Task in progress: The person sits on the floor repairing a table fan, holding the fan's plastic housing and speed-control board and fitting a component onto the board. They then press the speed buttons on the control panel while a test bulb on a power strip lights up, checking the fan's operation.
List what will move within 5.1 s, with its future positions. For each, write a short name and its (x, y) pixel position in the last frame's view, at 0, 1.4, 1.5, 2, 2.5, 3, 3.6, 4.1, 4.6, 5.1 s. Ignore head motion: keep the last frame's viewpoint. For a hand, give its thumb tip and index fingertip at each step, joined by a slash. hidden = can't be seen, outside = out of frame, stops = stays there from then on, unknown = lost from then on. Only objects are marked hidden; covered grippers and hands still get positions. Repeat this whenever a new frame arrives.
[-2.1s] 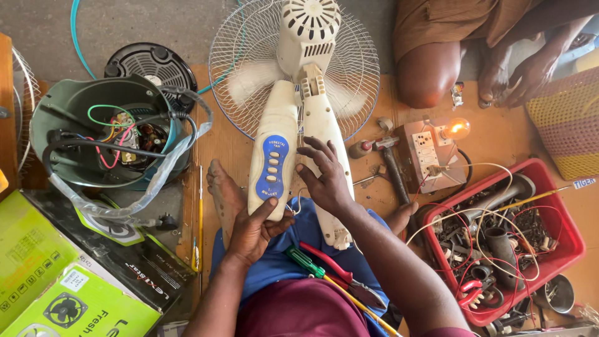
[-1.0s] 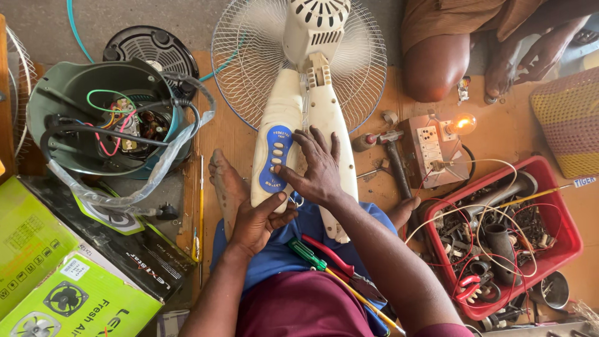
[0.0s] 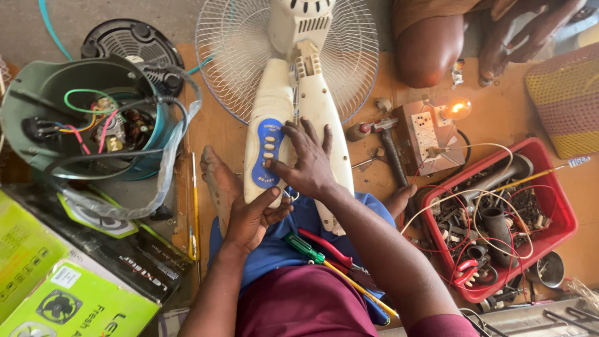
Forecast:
right hand: (268, 166)/(285, 128) (271, 141)/(284, 117) (274, 138)/(284, 118) (274, 146)/(282, 121) (276, 149)/(282, 122) (275, 150)/(282, 122) (274, 151)/(281, 122) (274, 152)/(282, 123) (267, 163)/(284, 122) (264, 181)/(268, 147)

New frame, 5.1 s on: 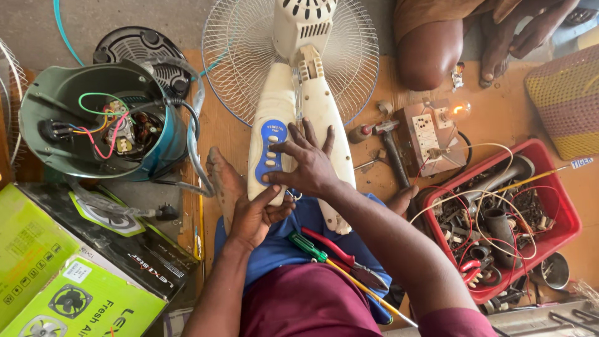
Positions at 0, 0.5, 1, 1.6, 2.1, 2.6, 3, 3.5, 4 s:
white fan control panel with blue button plate: (273, 135) (270, 134) (269, 134) (265, 136) (261, 144) (257, 148) (255, 154) (255, 159) (251, 163)
thin white power cord: (457, 196) (457, 196) (457, 196) (457, 196) (434, 210) (442, 204) (438, 206) (440, 209) (439, 214)
left hand: (275, 186)/(282, 182) (270, 186)/(278, 183) (270, 188)/(276, 184) (263, 189)/(270, 186) (258, 202)/(266, 200) (255, 210)/(262, 205) (252, 216)/(261, 213) (253, 224)/(260, 220) (248, 232)/(256, 228)
right hand: (267, 183)/(272, 149) (267, 171)/(286, 126) (266, 163)/(287, 126) (328, 139)/(330, 121) (430, 152)/(437, 154) (435, 136)/(437, 136) (421, 122)/(427, 125) (424, 131)/(430, 134) (423, 131)/(428, 133)

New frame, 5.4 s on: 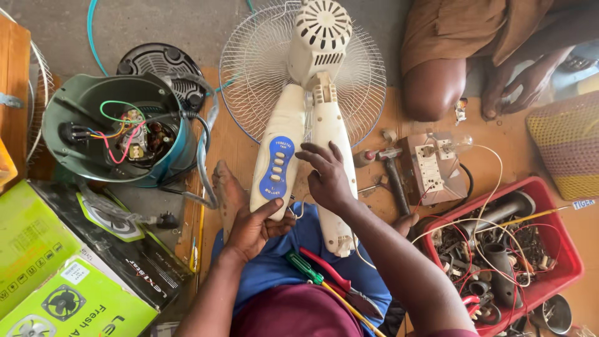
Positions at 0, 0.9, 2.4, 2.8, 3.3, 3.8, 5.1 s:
right hand: (317, 174)/(298, 153) (308, 176)/(296, 161) (308, 177)/(296, 161) (295, 176)/(293, 161) (276, 176)/(293, 145) (274, 179)/(290, 147) (292, 173)/(294, 145)

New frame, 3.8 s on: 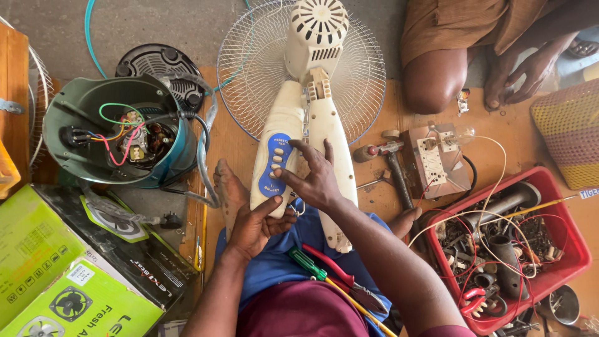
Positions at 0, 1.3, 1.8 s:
right hand: (276, 177)/(290, 143) (293, 170)/(294, 142) (290, 171)/(294, 142)

